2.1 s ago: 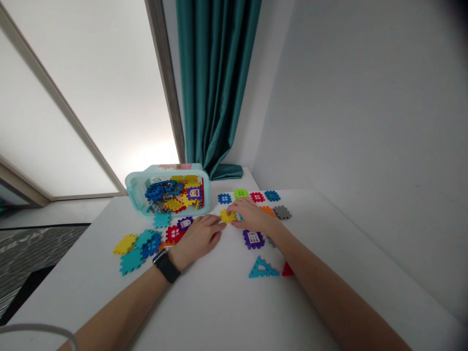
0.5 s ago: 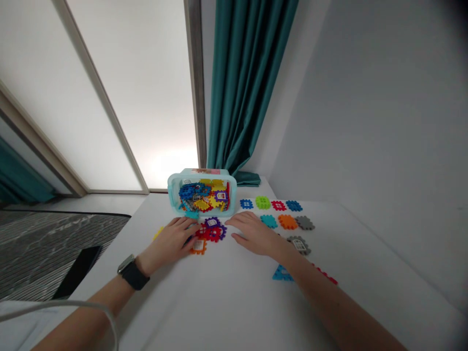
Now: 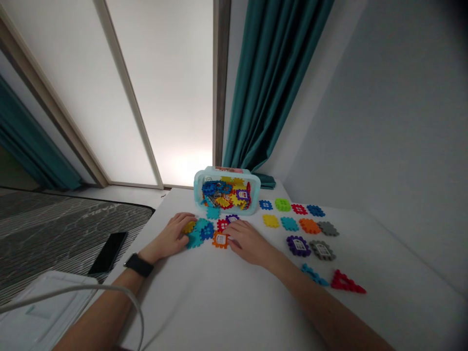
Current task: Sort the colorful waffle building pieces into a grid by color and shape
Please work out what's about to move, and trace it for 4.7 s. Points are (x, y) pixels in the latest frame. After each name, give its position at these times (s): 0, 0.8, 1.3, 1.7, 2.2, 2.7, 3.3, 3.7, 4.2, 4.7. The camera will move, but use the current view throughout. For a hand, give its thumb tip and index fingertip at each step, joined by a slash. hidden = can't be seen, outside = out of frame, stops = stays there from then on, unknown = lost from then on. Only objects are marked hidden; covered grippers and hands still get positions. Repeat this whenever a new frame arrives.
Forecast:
teal square waffle piece: (202, 226) (202, 226) (205, 226) (205, 227) (222, 247) (241, 268) (237, 258) (238, 248) (232, 239) (231, 239)
left hand: (184, 238)/(198, 224) (187, 234)/(195, 224) (192, 235)/(198, 228) (194, 235)/(198, 218) (215, 231)/(213, 231) (222, 247)/(227, 241) (225, 249)/(232, 247) (233, 258)/(233, 242) (227, 251)/(225, 230) (225, 250)/(225, 228)
right hand: (229, 242)/(222, 241) (205, 237)/(204, 232) (208, 233)/(210, 231) (207, 234)/(206, 222) (228, 234)/(222, 227) (246, 253)/(236, 251) (245, 265)/(242, 254) (252, 255)/(244, 253) (241, 250)/(236, 242) (243, 248)/(237, 236)

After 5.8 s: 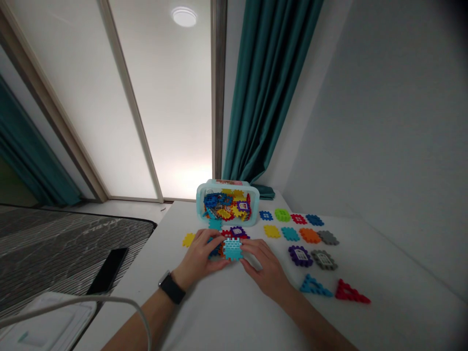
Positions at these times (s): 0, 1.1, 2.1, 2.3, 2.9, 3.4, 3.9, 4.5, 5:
teal square waffle piece: (233, 249) (235, 250) (231, 246) (231, 246) (238, 249) (241, 260) (233, 249) (235, 249) (242, 243)
left hand: (228, 260)/(227, 240) (230, 263)/(230, 241) (223, 258)/(225, 238) (223, 258)/(225, 238) (230, 260)/(228, 248) (234, 269)/(236, 249) (229, 259)/(228, 241) (233, 260)/(231, 241) (235, 254)/(234, 236)
right hand: (244, 259)/(239, 250) (241, 249)/(240, 240) (245, 257)/(236, 249) (245, 257)/(237, 249) (247, 249)/(247, 240) (244, 250)/(243, 241) (244, 261)/(236, 253) (245, 260)/(238, 253) (251, 254)/(247, 249)

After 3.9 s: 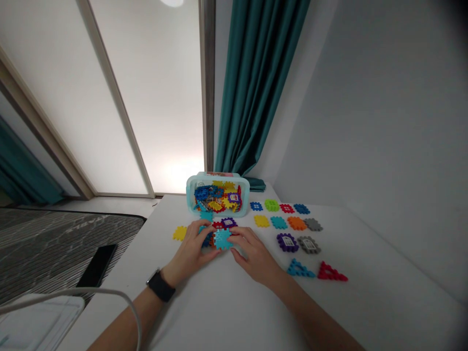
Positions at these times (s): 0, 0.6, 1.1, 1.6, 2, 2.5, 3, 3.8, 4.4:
teal square waffle piece: (223, 239) (224, 240) (231, 234) (255, 227) (279, 217) (280, 222) stops
left hand: (219, 249)/(217, 232) (222, 250)/(221, 231) (225, 244)/(224, 227) (253, 237)/(251, 222) (272, 223)/(272, 213) (271, 224)/(276, 223) (273, 228)/(279, 225) stops
right hand: (234, 250)/(225, 243) (234, 249)/(228, 243) (240, 243)/(236, 238) (264, 237)/(259, 229) (286, 224)/(281, 216) stops

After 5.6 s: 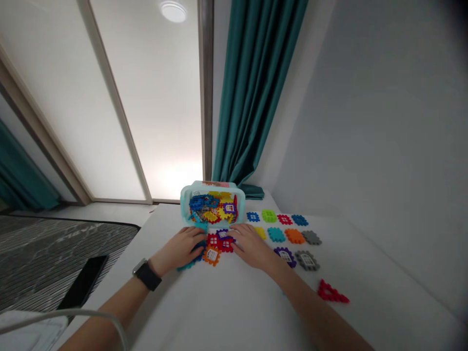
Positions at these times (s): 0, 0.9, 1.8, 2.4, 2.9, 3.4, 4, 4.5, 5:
teal square waffle piece: (184, 265) (186, 258) (184, 247) (203, 253) (208, 249) (208, 248) (209, 250) (207, 253) (211, 248)
left hand: (202, 248)/(210, 242) (194, 269)/(201, 244) (182, 258)/(185, 243) (203, 261)/(207, 243) (203, 259)/(206, 239) (201, 256)/(205, 238) (204, 259)/(208, 239) (200, 261)/(204, 245) (203, 255)/(205, 246)
right hand: (233, 244)/(225, 237) (223, 253)/(216, 243) (224, 253)/(216, 243) (214, 262)/(208, 251) (217, 258)/(212, 252) (214, 261)/(212, 247) (214, 261)/(213, 246) (215, 262)/(209, 255) (217, 260)/(214, 254)

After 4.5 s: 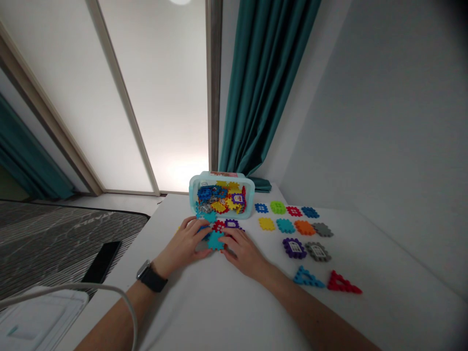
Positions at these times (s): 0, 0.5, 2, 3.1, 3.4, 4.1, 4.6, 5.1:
teal square waffle piece: (216, 241) (220, 236) (217, 236) (218, 236) (219, 236) (219, 237) (222, 235) (242, 231)
left hand: (209, 248)/(214, 233) (212, 242)/(214, 234) (208, 242)/(213, 230) (210, 244)/(213, 228) (210, 245)/(214, 228) (211, 246)/(214, 229) (213, 244)/(216, 227) (234, 241)/(236, 225)
right hand: (224, 249)/(218, 243) (226, 247)/(223, 242) (228, 244)/(220, 239) (225, 247)/(220, 237) (226, 247)/(221, 234) (227, 247)/(221, 238) (228, 243)/(224, 238) (248, 240)/(244, 233)

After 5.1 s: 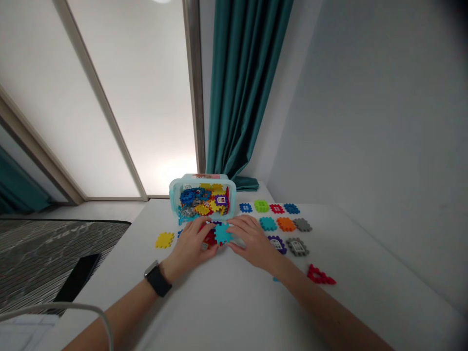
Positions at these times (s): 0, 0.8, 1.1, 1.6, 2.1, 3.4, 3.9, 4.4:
teal square waffle piece: (223, 233) (269, 218) (270, 221) stops
left hand: (216, 244)/(217, 227) (263, 226)/(263, 214) (264, 227)/(263, 216) (264, 228)/(261, 219) (264, 229)/(261, 220) (264, 231)/(260, 220) (264, 230)/(261, 216) (256, 230)/(256, 220)
right hand: (229, 242)/(224, 235) (274, 225)/(270, 218) (275, 227)/(271, 219) (274, 229)/(270, 224) (274, 229)/(270, 224) (274, 229)/(270, 225) (276, 225)/(270, 221) (270, 225)/(262, 221)

